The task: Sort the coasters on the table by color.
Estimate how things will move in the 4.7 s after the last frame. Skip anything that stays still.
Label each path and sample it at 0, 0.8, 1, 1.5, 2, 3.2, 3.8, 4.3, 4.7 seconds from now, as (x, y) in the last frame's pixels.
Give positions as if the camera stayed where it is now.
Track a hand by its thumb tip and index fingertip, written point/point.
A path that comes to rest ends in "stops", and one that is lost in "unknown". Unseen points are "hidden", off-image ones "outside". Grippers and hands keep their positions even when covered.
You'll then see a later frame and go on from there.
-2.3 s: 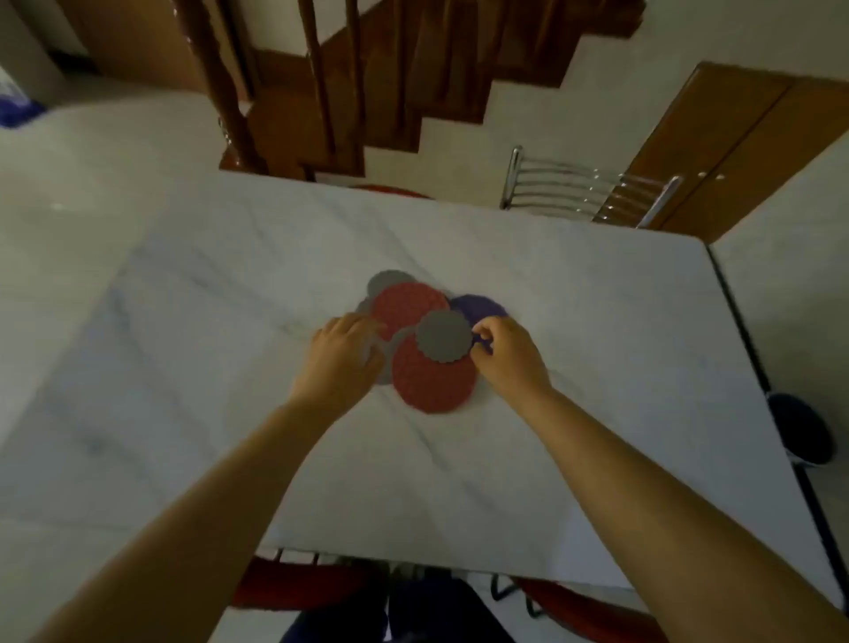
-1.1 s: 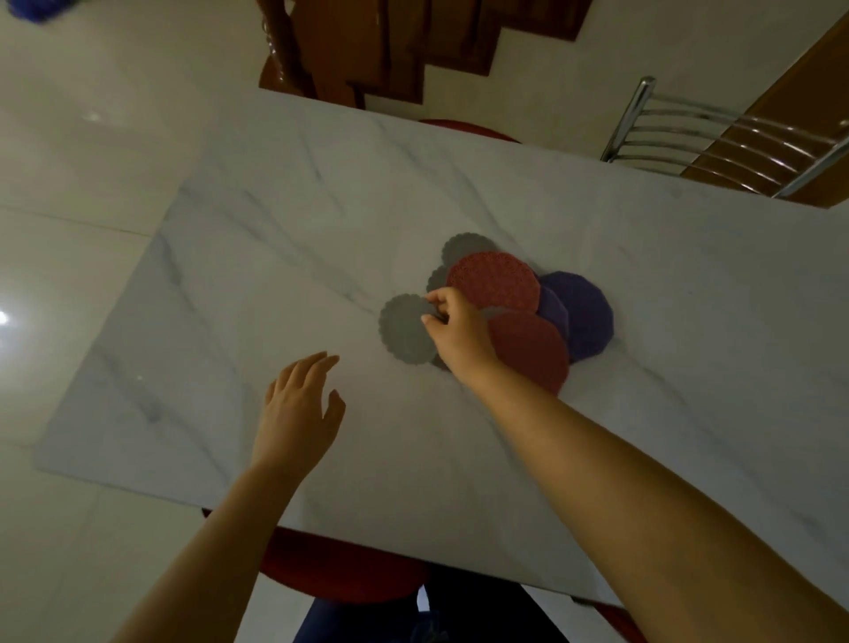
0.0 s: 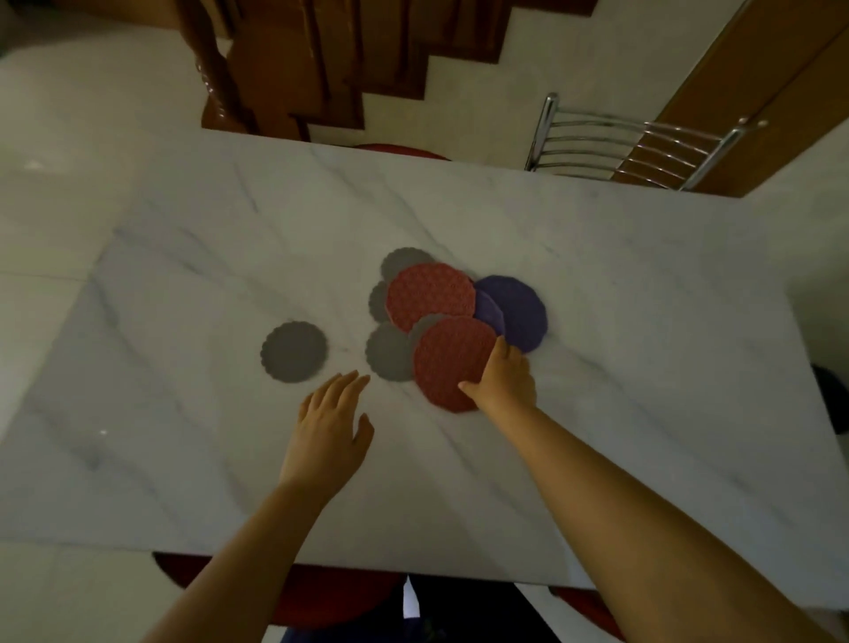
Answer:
gray scalloped coaster: (426, 327) (426, 327) (426, 327) (438, 346) (428, 354) (317, 289) stops
red patterned coaster: (458, 363) (415, 384) (401, 399) (364, 407) (338, 404) (328, 398) (359, 399) (408, 406) (456, 410)
red patterned coaster: (430, 296) (430, 296) (430, 296) (430, 296) (430, 296) (426, 302) (425, 311) (453, 375) (462, 401)
left hand: (364, 415)/(361, 374) (351, 391)/(374, 378) (346, 411)/(361, 400) (315, 422)/(328, 407) (288, 423)/(303, 408) (276, 418)/(292, 402) (311, 414)/(325, 398) (376, 400)/(392, 384) (404, 403)/(423, 388)
right hand: (459, 381)/(506, 335) (459, 353)/(451, 342) (442, 364)/(433, 357) (447, 348)/(465, 313) (435, 328)/(434, 319) (425, 315)/(468, 275) (460, 291)/(465, 280) (503, 355)/(496, 343) (513, 392)/(509, 376)

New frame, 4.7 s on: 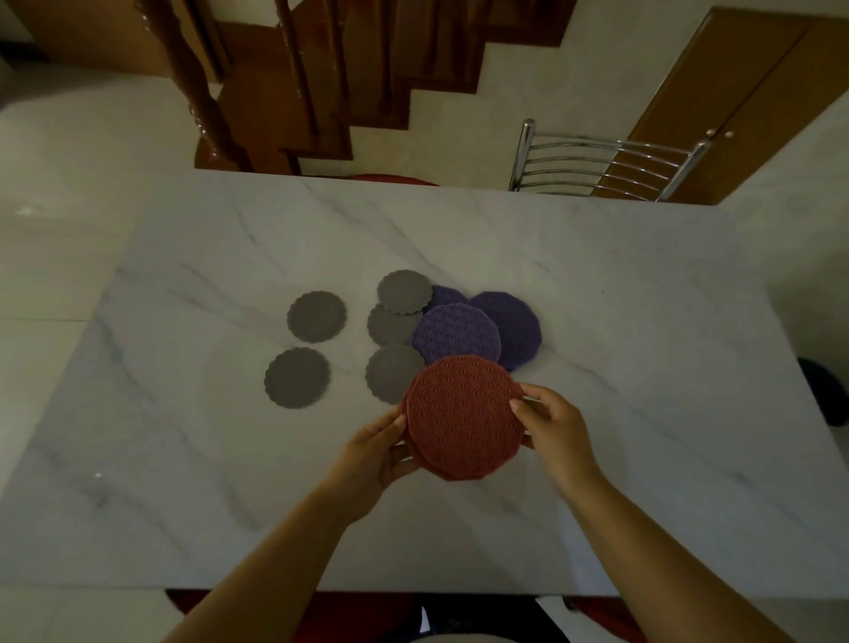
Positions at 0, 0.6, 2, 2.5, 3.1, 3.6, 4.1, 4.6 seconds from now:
red patterned coaster: (459, 424) (462, 428) (414, 399) hidden hidden hidden hidden hidden
red patterned coaster: (464, 415) (466, 421) (415, 392) (440, 405) hidden hidden hidden hidden
purple patterned coaster: (456, 338) (456, 338) (507, 319) (473, 393) (470, 404) (379, 401) (320, 414) (394, 382)
left hand: (408, 421)/(426, 404) (412, 426)/(427, 411) (368, 412)/(378, 393) (404, 416)/(416, 395) (416, 417)/(428, 397) (330, 430)/(338, 404) (275, 454)/(286, 423) (344, 409)/(351, 382)
right hand: (513, 403)/(508, 388) (510, 408)/(508, 390) (544, 318)/(539, 308) (520, 387)/(513, 376) (515, 399)/(512, 373) (447, 378)/(451, 358) (386, 405)/(403, 360) (498, 333)/(540, 303)

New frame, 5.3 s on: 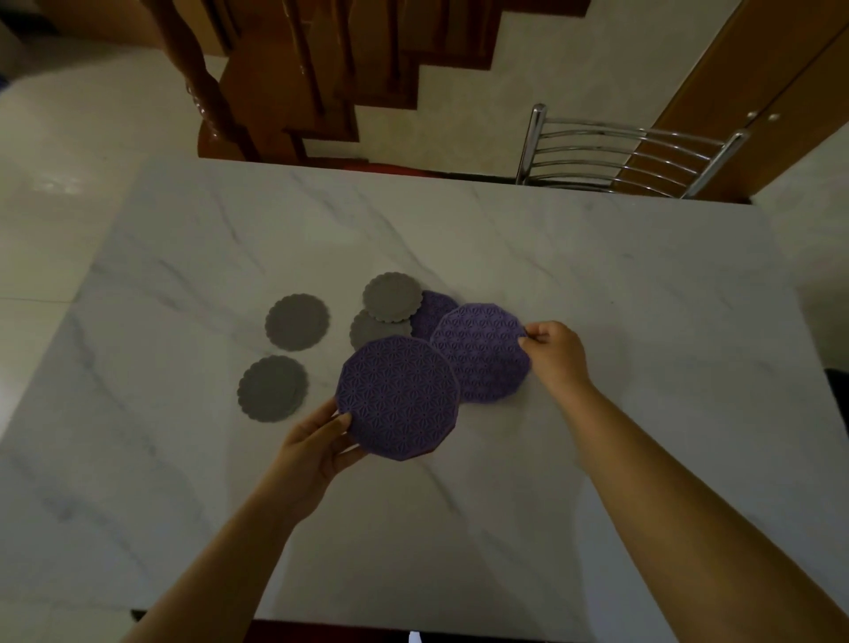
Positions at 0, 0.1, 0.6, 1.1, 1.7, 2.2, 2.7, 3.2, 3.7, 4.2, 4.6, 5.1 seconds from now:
purple patterned coaster: (398, 396) (400, 399) (417, 409) (429, 425) hidden hidden hidden hidden hidden hidden hidden hidden
purple patterned coaster: (482, 351) (486, 356) (552, 364) (435, 438) (426, 446) (384, 390) (383, 381) (367, 413) (380, 461) hidden hidden hidden
purple patterned coaster: (438, 364) (438, 364) (438, 364) (438, 364) (438, 364) (474, 348) (474, 344) (490, 358) (410, 445) (405, 465) (402, 456) (342, 427)
left hand: (349, 421)/(361, 392) (352, 423)/(364, 394) (368, 427)/(378, 399) (378, 439)/(396, 408) (380, 439)/(393, 412) (337, 416)/(351, 388) (340, 411)/(352, 382) (335, 421)/(347, 392) (352, 446)/(369, 415) (355, 452)/(378, 425) (357, 459)/(371, 429) (302, 459)/(316, 428)
right hand: (523, 338)/(528, 331) (530, 345)/(530, 340) (623, 354)/(629, 346) (506, 409)/(504, 400) (497, 429)/(499, 411) (479, 356)/(509, 314) (482, 349)/(514, 315) (548, 336)/(538, 324) (481, 404)/(475, 388) (477, 420)/(472, 390) (475, 418)/(468, 401) (431, 388)/(451, 336)

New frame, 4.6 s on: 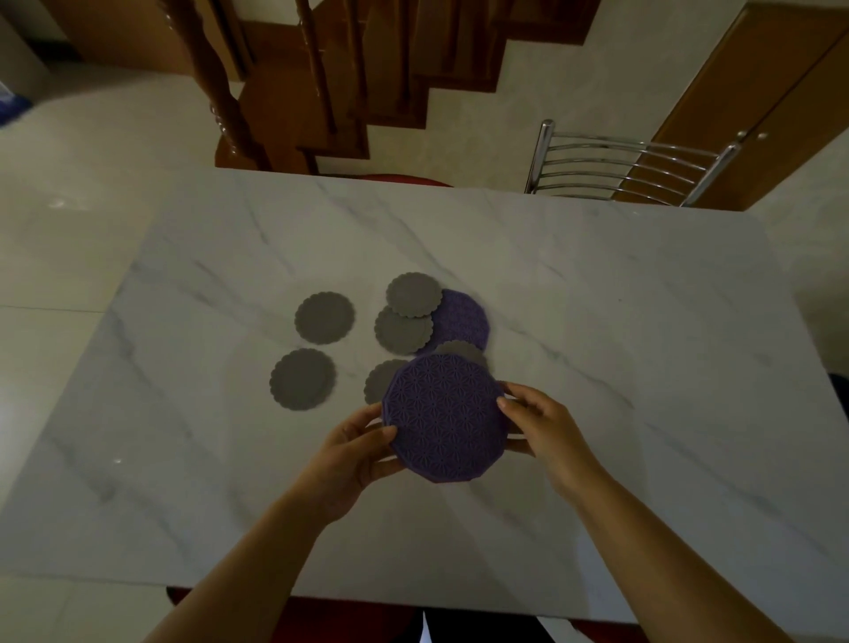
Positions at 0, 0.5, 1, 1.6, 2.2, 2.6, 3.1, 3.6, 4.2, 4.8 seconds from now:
gray scalloped coaster: (460, 353) (454, 363) (525, 366) (530, 371) stops
purple patterned coaster: (446, 416) (386, 405) (385, 395) (397, 371) (399, 375) (416, 378) (460, 396) hidden hidden hidden
purple patterned coaster: (454, 323) (454, 323) (454, 323) (452, 319) (463, 333) (535, 312) (484, 391) (487, 409) (486, 425) (540, 472)
left hand: (393, 434)/(404, 408) (338, 438)/(350, 410) (340, 427)/(351, 399) (351, 404)/(360, 377) (356, 408)/(365, 381) (370, 406)/(381, 380) (415, 413)/(427, 386) (424, 423)/(440, 400) (421, 415)/(442, 405) (484, 472)/(494, 435)
right hand: (500, 399)/(492, 385) (453, 378)/(470, 330) (547, 355)/(556, 349) (441, 340)/(478, 289) (481, 326)/(486, 329) (572, 305)/(571, 293) (533, 375)/(522, 359) (535, 390)/(533, 368) (539, 412)/(536, 391) (608, 462)/(608, 427)

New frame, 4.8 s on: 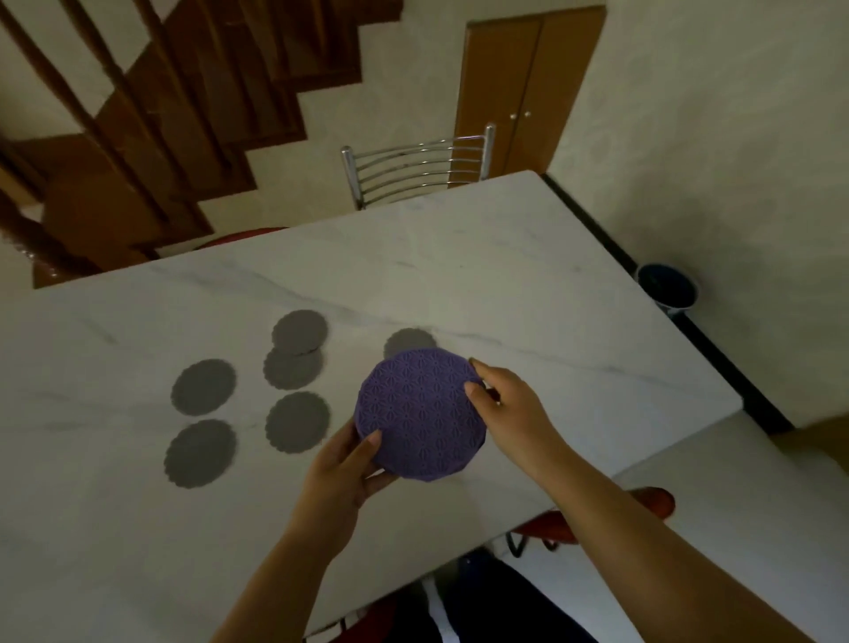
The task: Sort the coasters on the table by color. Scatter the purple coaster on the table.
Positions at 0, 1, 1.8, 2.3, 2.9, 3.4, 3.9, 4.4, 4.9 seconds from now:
purple patterned coaster: hidden hidden hidden hidden hidden hidden (553, 424) (479, 456) (505, 466)
purple patterned coaster: hidden hidden (673, 314) (578, 321) (582, 330) (605, 341) (573, 408) (597, 381) (574, 408)
purple patterned coaster: (422, 412) (677, 378) (689, 288) (638, 239) (584, 276) stops
left hand: (379, 435)/(381, 405) (647, 396)/(638, 375) (672, 323)/(649, 314) (584, 349)/(577, 331) (595, 355)/(576, 339) (611, 374)/(591, 356) (538, 450)/(522, 427) (455, 501)/(445, 476) (481, 515)/(470, 487)
right hand: (467, 379)/(462, 355) (731, 350)/(712, 317) (728, 263)/(718, 257) (670, 234)/(669, 226) (623, 276)/(617, 272) (639, 300)/(609, 290) (606, 371)/(603, 365) (629, 364)/(626, 359) (605, 400)/(609, 390)

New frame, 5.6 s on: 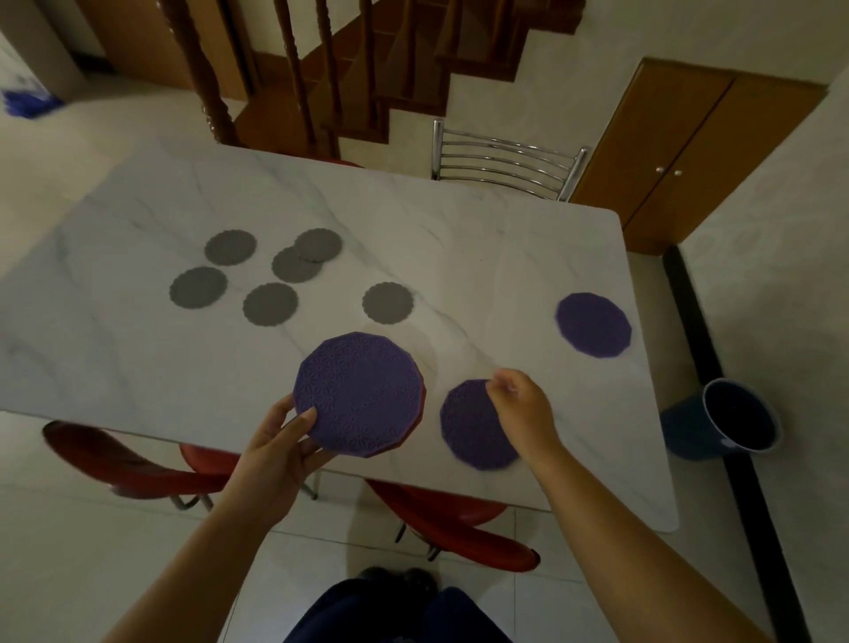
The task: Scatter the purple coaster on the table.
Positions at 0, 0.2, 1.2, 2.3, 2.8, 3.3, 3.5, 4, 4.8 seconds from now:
red patterned coaster: hidden hidden hidden hidden hidden hidden hidden outside (101, 134)
purple patterned coaster: hidden hidden (84, 323) (35, 309) (6, 311) outside outside outside (60, 216)
purple patterned coaster: (358, 394) (347, 384) (182, 321) (191, 368) stops
left hand: (312, 414)/(319, 390) (298, 404)/(305, 383) (32, 329)/(45, 319) outside outside outside outside outside (96, 115)/(101, 114)
right hand: (490, 381)/(493, 370) (396, 364)/(399, 344) (204, 319)/(219, 317) (213, 373)/(230, 366) (102, 298)/(118, 291) outside outside outside (27, 229)/(47, 236)

